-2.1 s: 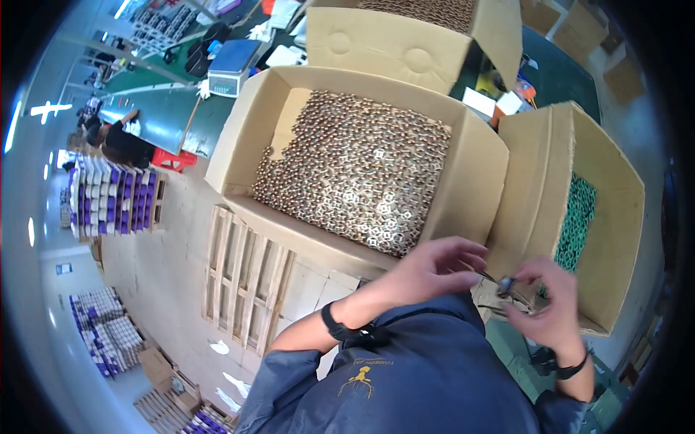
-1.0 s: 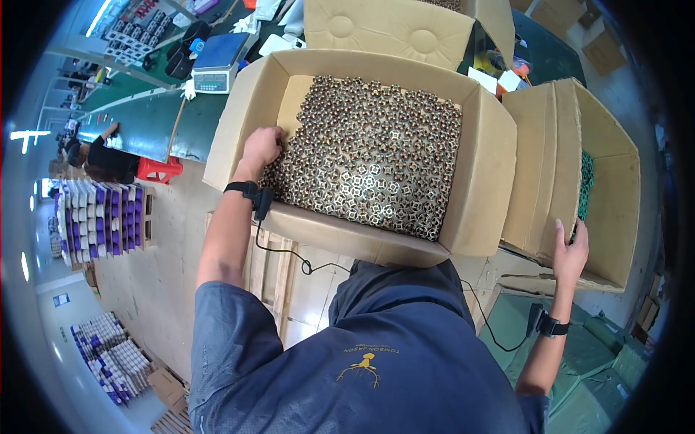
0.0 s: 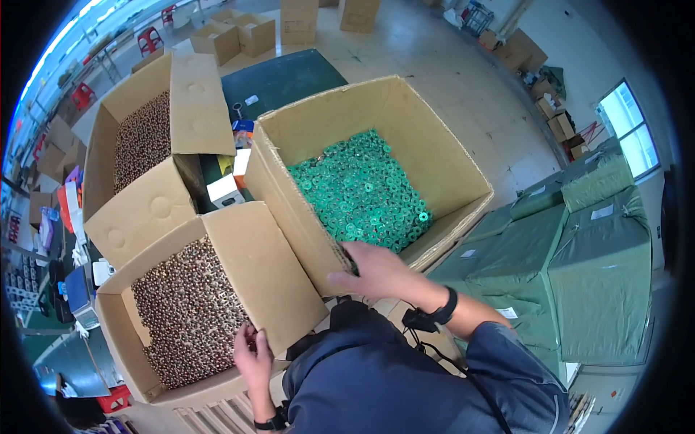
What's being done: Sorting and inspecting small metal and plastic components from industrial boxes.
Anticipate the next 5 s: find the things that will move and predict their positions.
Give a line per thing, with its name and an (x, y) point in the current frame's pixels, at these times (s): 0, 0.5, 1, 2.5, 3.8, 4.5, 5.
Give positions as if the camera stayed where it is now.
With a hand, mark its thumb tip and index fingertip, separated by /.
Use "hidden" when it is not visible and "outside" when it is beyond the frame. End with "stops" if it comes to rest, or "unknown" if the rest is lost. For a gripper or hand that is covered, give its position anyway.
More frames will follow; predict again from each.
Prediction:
left hand: (258, 336)/(244, 326) (264, 320)/(243, 316) (273, 316)/(252, 316) (275, 314)/(253, 316) (272, 310)/(252, 311) (273, 306)/(250, 305) (275, 307)/(251, 303)
right hand: (339, 271)/(352, 240) (368, 116)/(372, 106) (351, 156)/(360, 143) (357, 151)/(360, 140) (347, 140)/(347, 138) (355, 142)/(350, 136) (368, 148)/(365, 140)

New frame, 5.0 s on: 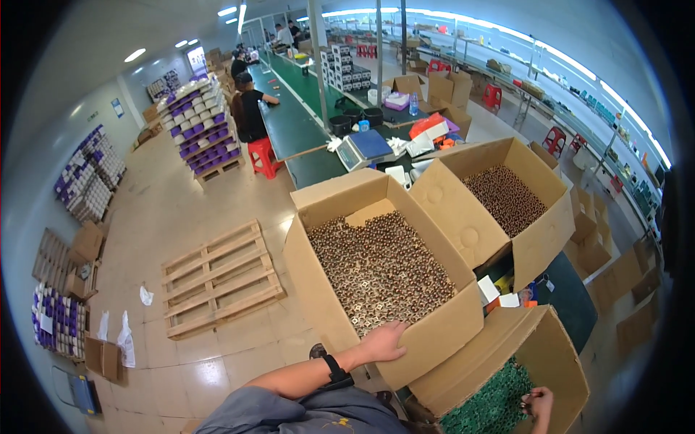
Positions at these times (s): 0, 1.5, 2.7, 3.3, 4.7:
small round metal component: (526, 404) (356, 305) (351, 264) (359, 224) hidden
left hand: (403, 348)/(404, 327) (357, 233)/(361, 230) (356, 216)/(358, 219) (319, 188)/(323, 187) (368, 320)/(369, 319)
right hand: (528, 398)/(535, 393) (361, 302)/(371, 298) (362, 263)/(363, 259) (354, 226)/(360, 219) (553, 390)/(542, 412)

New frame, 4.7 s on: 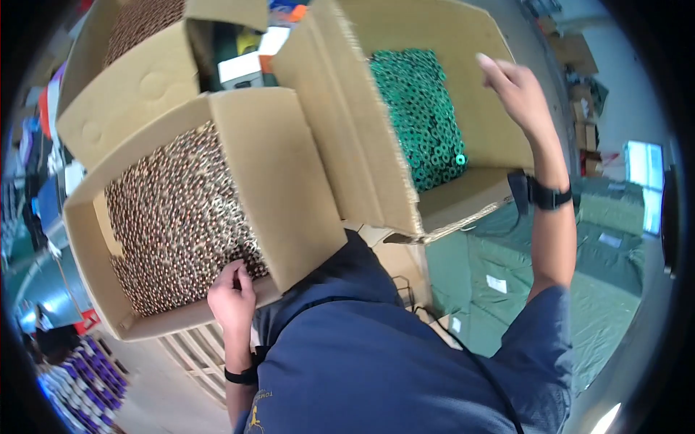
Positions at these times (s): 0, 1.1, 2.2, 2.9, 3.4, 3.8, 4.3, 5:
small round metal component: hidden (421, 131) (323, 200) (113, 242) (125, 241) hidden hidden hidden
left hand: (241, 270)/(239, 264) (218, 264)/(213, 261) (326, 210)/(312, 179) (120, 248)/(113, 238) (123, 246)/(125, 237) (115, 241)/(116, 238) (236, 261)/(232, 251) (276, 261)/(268, 263)
right hand: (482, 61)/(494, 87) (430, 143)/(433, 137) (392, 207)/(378, 161) (383, 191)/(381, 174) (384, 186)/(382, 169) (387, 186)/(384, 169) (451, 88)/(448, 86) (439, 142)/(434, 129)

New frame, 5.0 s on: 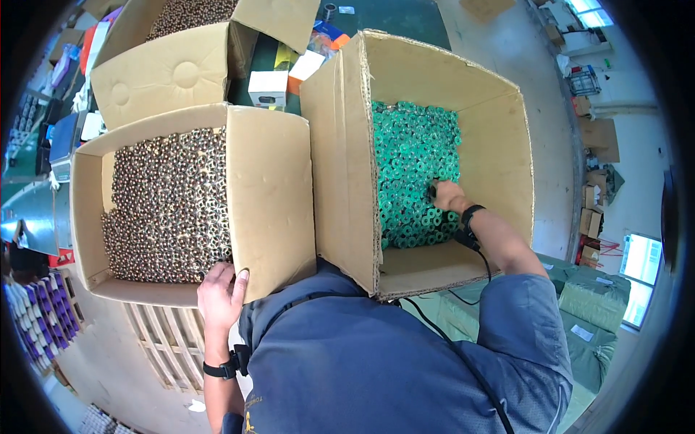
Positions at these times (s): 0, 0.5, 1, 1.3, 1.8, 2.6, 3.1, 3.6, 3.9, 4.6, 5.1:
small round metal component: (432, 190) (453, 163) (273, 260) (242, 261) (101, 202) (119, 193) hidden hidden hidden hidden hidden
small round metal component: hidden hidden hidden hidden hidden hidden hidden hidden hidden (397, 156) (311, 253)
left hand: (245, 272)/(238, 271) (226, 267)/(225, 258) (277, 286)/(273, 225) (248, 278)/(246, 229) (105, 204)/(101, 191) (114, 199)/(118, 186) (114, 197)/(117, 190) (127, 223)/(128, 220) (183, 265)/(184, 254) (182, 262)/(180, 256) (263, 281)/(265, 236)
right hand: (437, 202)/(436, 188) (450, 176)/(455, 161) (297, 274)/(270, 251) (266, 279)/(231, 252) (384, 199)/(418, 178) (388, 197)/(419, 189) (380, 197)/(409, 191) (452, 169)/(461, 166) (424, 162)/(431, 149) (398, 164)/(404, 159) (334, 254)/(322, 230)

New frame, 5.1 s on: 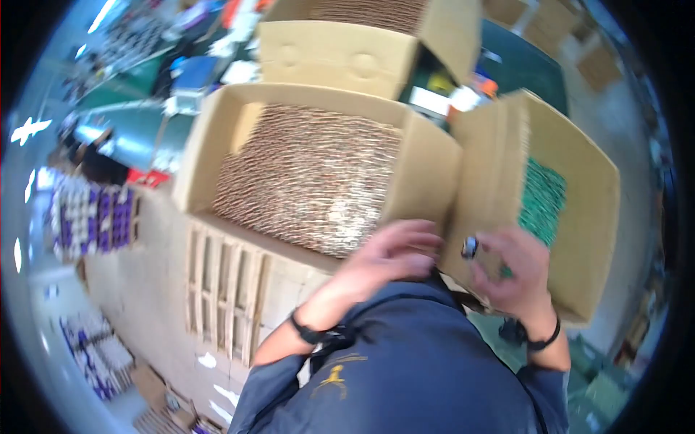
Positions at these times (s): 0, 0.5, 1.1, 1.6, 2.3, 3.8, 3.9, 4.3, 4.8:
small round metal component: (469, 247) (385, 251) hidden hidden hidden hidden hidden hidden hidden
left hand: (417, 261)/(424, 226) (381, 256)/(391, 237) (231, 145)/(240, 133) (231, 148)/(246, 129) (299, 144)/(316, 134) (537, 185)/(537, 182) (536, 185)/(537, 181) (537, 178)/(537, 174) (567, 207)/(565, 197)
right hand: (483, 255)/(487, 232) (400, 272)/(397, 236) (507, 236)/(533, 228) (505, 236)/(525, 234) (494, 268)/(503, 248) (506, 164)/(510, 162) (506, 164)/(509, 162) (526, 170)/(525, 171) (570, 199)/(567, 199)

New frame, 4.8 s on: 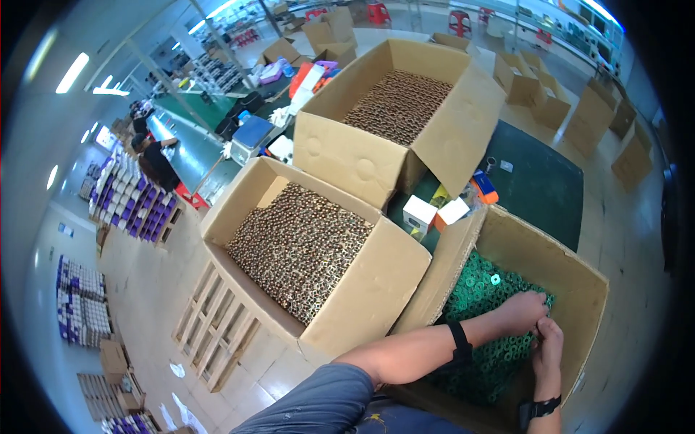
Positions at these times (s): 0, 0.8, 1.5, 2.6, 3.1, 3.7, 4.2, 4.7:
small round metal component: hidden (347, 279) (273, 195) (275, 201) hidden hidden hidden hidden
left hand: (535, 329)/(535, 318) (355, 285)/(352, 273) (271, 200)/(274, 195) (271, 201)/(275, 200) (274, 194)/(273, 193) (310, 309)/(318, 306) (306, 301)/(307, 298) (303, 299)/(304, 295)
right hand: (543, 321)/(539, 321) (483, 374)/(488, 361) (456, 391)/(460, 391) (465, 390)/(463, 396) (463, 393)/(463, 395) (526, 337)/(538, 338) (496, 359)/(505, 349) (496, 352)/(507, 347)

